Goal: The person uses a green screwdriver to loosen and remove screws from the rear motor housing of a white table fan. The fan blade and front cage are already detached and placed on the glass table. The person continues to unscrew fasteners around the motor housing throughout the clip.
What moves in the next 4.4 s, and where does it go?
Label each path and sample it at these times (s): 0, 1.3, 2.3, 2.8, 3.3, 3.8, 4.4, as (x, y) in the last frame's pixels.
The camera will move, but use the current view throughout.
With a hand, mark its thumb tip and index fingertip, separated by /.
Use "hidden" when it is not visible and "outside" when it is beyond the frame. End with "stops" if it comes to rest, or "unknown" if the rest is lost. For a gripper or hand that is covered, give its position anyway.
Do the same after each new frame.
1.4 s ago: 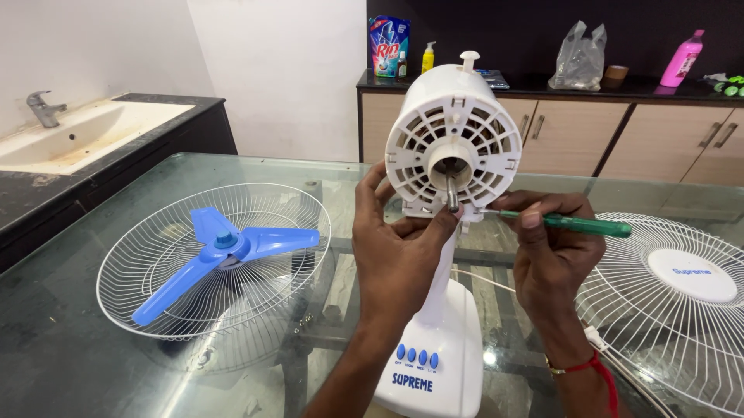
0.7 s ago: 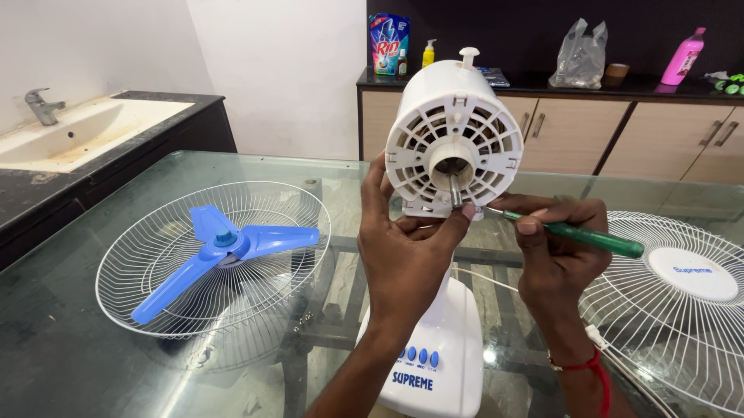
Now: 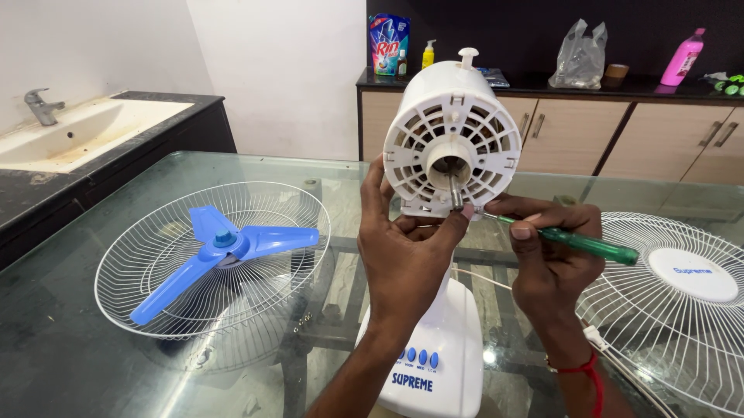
green screwdriver: (563, 237) (501, 278) (453, 258) (457, 258) (465, 274) (473, 276) (455, 267)
left hand: (466, 208)/(390, 148) (489, 246)/(443, 251) (455, 286)/(441, 273) (465, 283)/(449, 285) (477, 280)/(460, 286) (485, 285)/(464, 284) (467, 282)/(449, 284)
right hand: (518, 221)/(538, 215) (477, 244)/(516, 262) (500, 211)/(496, 192) (497, 212)/(492, 194) (486, 224)/(493, 196) (487, 221)/(494, 196) (477, 225)/(484, 201)

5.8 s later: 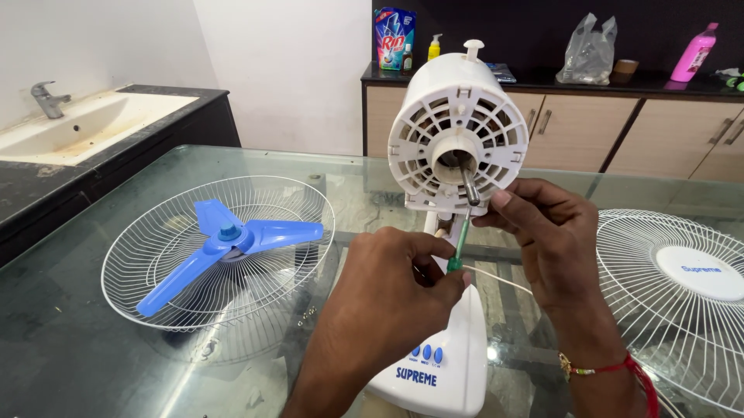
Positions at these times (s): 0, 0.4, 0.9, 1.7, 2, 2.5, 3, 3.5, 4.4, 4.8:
green screwdriver: (458, 251) (458, 251) (451, 245) (465, 242) (483, 252) (479, 252) (482, 272) (498, 203) (493, 213) (499, 256)
white table fan motor housing: (458, 135) (453, 135) (457, 135) (455, 133) (460, 132) (456, 131) (448, 139) (435, 135) (443, 130) (440, 131)
left hand: (465, 278)/(453, 257) (459, 272)/(450, 257) (465, 252)/(444, 254) (476, 248)/(457, 257) (500, 256)/(475, 232) (502, 255)/(470, 262) (457, 239)/(430, 239) (439, 195)/(413, 197) (448, 195)/(411, 193) (436, 196)/(403, 190)
right hand: (505, 196)/(494, 191) (502, 196)/(493, 193) (517, 180)/(491, 189) (516, 182)/(488, 189) (521, 177)/(491, 190) (501, 196)/(491, 197) (489, 232)/(483, 234) (507, 215)/(500, 218) (491, 222)/(495, 228) (486, 229)/(486, 226)

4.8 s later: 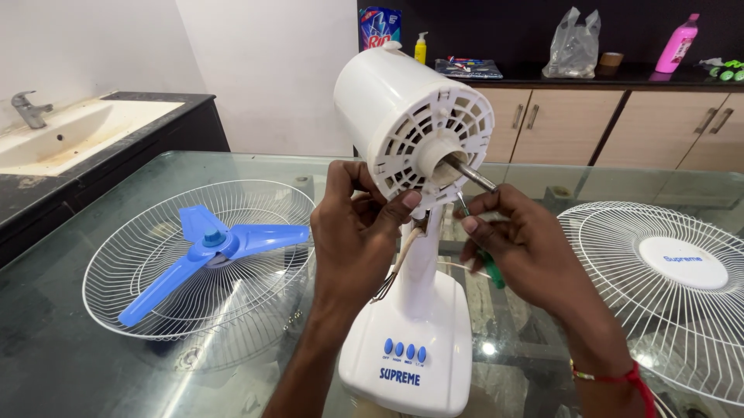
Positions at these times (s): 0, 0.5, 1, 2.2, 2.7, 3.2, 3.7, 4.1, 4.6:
green screwdriver: (482, 251) (475, 254) (460, 267) (521, 285) (548, 198) (559, 178) (502, 273) (482, 277) (465, 264)
left hand: (415, 193)/(382, 188) (405, 193)/(376, 188) (402, 187)/(346, 154) (431, 213)/(354, 120) (432, 213)/(356, 122) (433, 214)/(356, 122) (456, 226)/(358, 121) (456, 217)/(364, 123) (458, 216)/(362, 128)
right hand: (468, 224)/(469, 221) (462, 230)/(463, 187) (447, 239)/(449, 209) (488, 248)/(481, 227) (560, 188)/(544, 152) (565, 172)/(550, 160) (462, 265)/(495, 254) (442, 250)/(474, 253) (432, 243)/(450, 232)

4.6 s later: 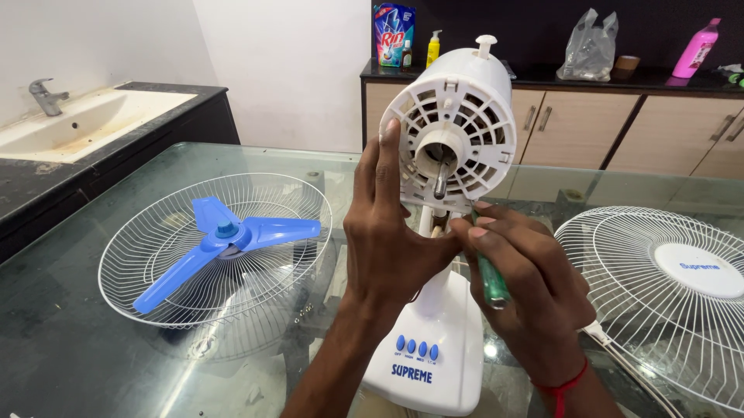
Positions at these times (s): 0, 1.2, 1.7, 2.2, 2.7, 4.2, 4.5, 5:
green screwdriver: (488, 267) (567, 237) (519, 276) (513, 285) (521, 278) (472, 279) (526, 257) (525, 258)
left hand: (480, 218)/(388, 125) (484, 216)/(396, 124) (482, 218)/(398, 126) (483, 219)/(396, 128) (481, 217)/(395, 127) (446, 189)/(390, 139) (445, 187)/(393, 132) (427, 181)/(388, 142)
right hand: (453, 245)/(475, 235) (525, 222)/(554, 214) (483, 245)/(525, 254) (479, 248)/(510, 266) (485, 243)/(523, 260) (486, 256)/(478, 246) (524, 240)/(509, 224) (512, 228)/(505, 217)

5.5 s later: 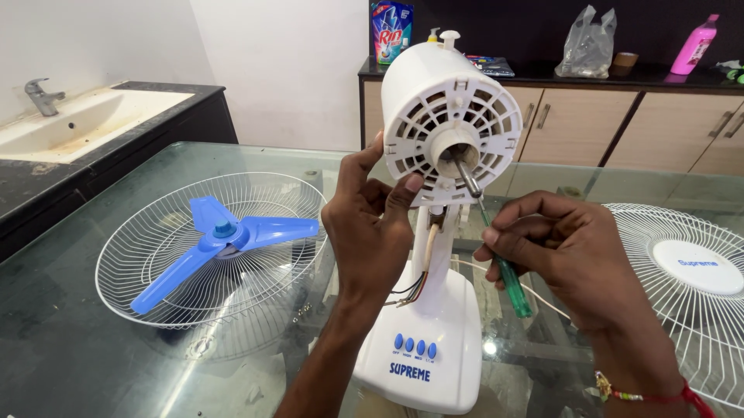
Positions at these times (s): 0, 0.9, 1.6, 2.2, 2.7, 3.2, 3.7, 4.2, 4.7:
green screwdriver: (502, 262) (487, 256) (480, 258) (481, 266) (477, 279) (474, 280) (486, 275) (487, 281) (477, 270)
left hand: (420, 179)/(387, 142) (417, 177)/(376, 131) (445, 204)/(367, 137) (465, 205)/(362, 128) (468, 201)/(360, 133) (467, 202)/(359, 136) (456, 209)/(375, 123) (453, 196)/(382, 119) (433, 191)/(385, 122)
right hand: (495, 241)/(493, 227) (481, 240)/(482, 196) (475, 240)/(481, 196) (479, 243)/(481, 195) (474, 232)/(478, 194) (472, 233)/(473, 195) (473, 246)/(474, 203) (475, 258)/(481, 211) (471, 237)/(483, 199)

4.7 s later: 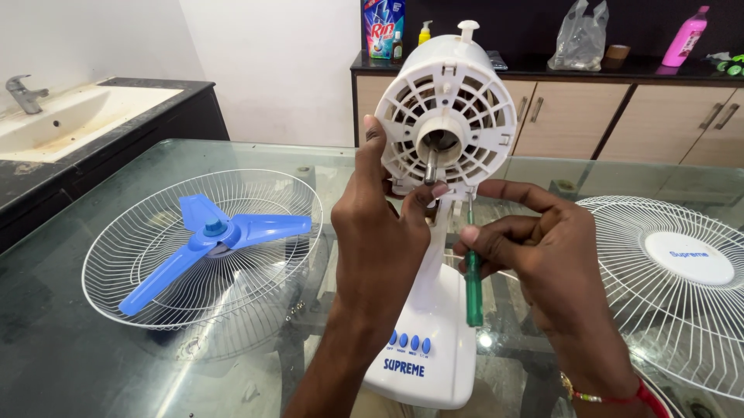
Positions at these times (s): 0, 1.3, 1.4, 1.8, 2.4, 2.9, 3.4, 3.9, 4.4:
green screwdriver: (473, 265) (464, 256) (467, 256) (470, 254) (465, 270) (466, 278) (467, 279) (469, 282) (468, 274)
white table fan motor housing: (446, 117) (452, 116) (452, 116) (449, 116) (446, 114) (437, 114) stops
left hand: (428, 185)/(378, 115) (406, 177)/(383, 121) (408, 176)/(383, 119) (422, 195)/(376, 116) (456, 200)/(362, 121) (460, 194)/(355, 134) (459, 191)/(353, 137) (469, 202)/(356, 131) (479, 196)/(358, 134)

